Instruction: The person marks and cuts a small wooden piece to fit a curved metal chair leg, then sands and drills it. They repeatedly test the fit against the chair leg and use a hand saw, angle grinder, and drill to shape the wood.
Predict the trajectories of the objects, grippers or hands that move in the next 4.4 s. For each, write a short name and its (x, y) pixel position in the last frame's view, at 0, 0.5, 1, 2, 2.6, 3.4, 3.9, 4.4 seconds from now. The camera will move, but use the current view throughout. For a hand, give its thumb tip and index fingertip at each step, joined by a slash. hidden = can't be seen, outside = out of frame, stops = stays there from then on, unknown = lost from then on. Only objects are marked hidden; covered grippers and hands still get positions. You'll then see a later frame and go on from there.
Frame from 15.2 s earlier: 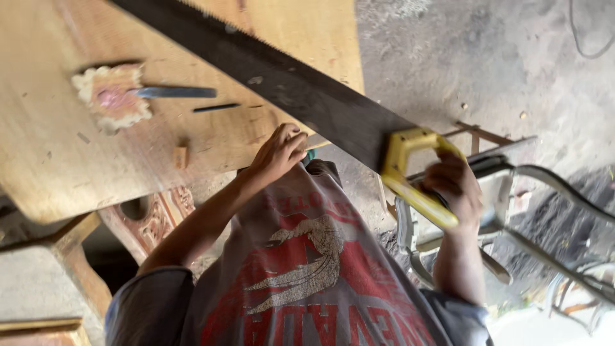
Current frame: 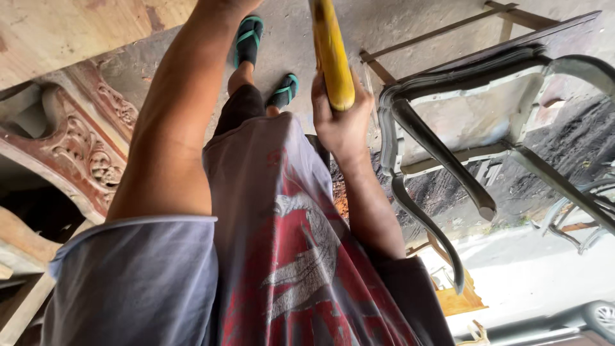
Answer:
yellow-handled hand saw: (330, 48) (325, 53) (385, 118) outside outside stops
right hand: (324, 99)/(327, 97) (330, 110)/(339, 100) (375, 196)/(377, 195) (187, 43)/(153, 34) outside (335, 20)/(348, 11) outside outside

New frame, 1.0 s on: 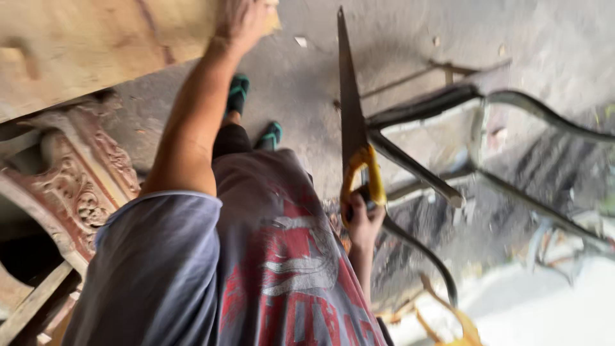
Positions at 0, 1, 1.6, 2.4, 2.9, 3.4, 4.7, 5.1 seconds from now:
yellow-handled hand saw: (354, 130) outside outside stops
small wooden wedge block: (301, 41) (301, 41) (301, 41) (301, 41) (301, 41) hidden (309, 175) (372, 203)
right hand: (354, 194)/(356, 195) (199, 58)/(176, 49) outside (307, 72)/(316, 66) (316, 35)/(321, 34) (299, 31)/(306, 28) (314, 196)/(315, 185) (375, 221)/(378, 211)

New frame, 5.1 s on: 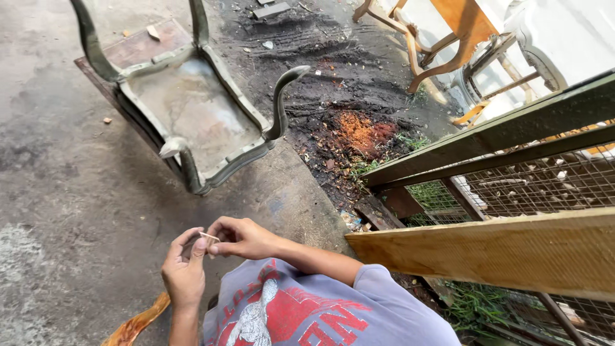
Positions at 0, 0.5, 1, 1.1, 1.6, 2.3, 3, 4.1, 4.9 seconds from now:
small wooden wedge block: (209, 236) (237, 188) (209, 168) (203, 159) (227, 159) (194, 174) (165, 166) (166, 167) (170, 171)
left hand: (202, 240)/(200, 231) (232, 192)/(227, 189) (193, 145)/(184, 131) (180, 131)/(175, 116) (197, 131)/(208, 119) (162, 143)/(163, 120) (161, 164)/(168, 144) (157, 156)/(166, 145) (163, 150)/(167, 137)
right hand: (213, 249)/(208, 240) (239, 188)/(236, 183) (206, 154)/(207, 135) (197, 148)/(201, 128) (211, 152)/(230, 129) (187, 168)/(208, 149) (158, 171)/(188, 152) (159, 173)/(186, 156) (158, 178)/(187, 161)

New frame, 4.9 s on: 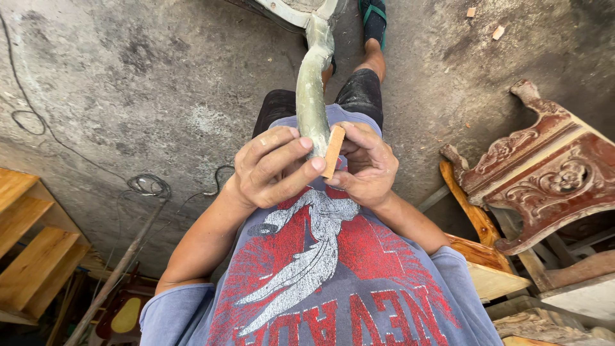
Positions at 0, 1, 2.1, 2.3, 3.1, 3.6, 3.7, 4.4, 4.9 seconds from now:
small wooden wedge block: (333, 151) (333, 150) (324, 147) (311, 142) (296, 137) (314, 140) (315, 145) (319, 146) (320, 146)
left hand: (315, 150)/(321, 159) (314, 150)/(328, 156) (312, 150)/(321, 158) (303, 141)/(312, 154) (290, 139)/(297, 150) (299, 140)/(314, 155) (299, 143)/(317, 157) (295, 160)/(325, 152) (297, 164)/(330, 150)
right hand: (331, 181)/(348, 128) (331, 176)/(343, 124) (353, 174)/(367, 162) (347, 165)/(353, 154) (340, 156)/(346, 144) (324, 195)/(345, 177) (315, 194)/(339, 172) (303, 166)/(320, 151) (301, 168)/(318, 156)

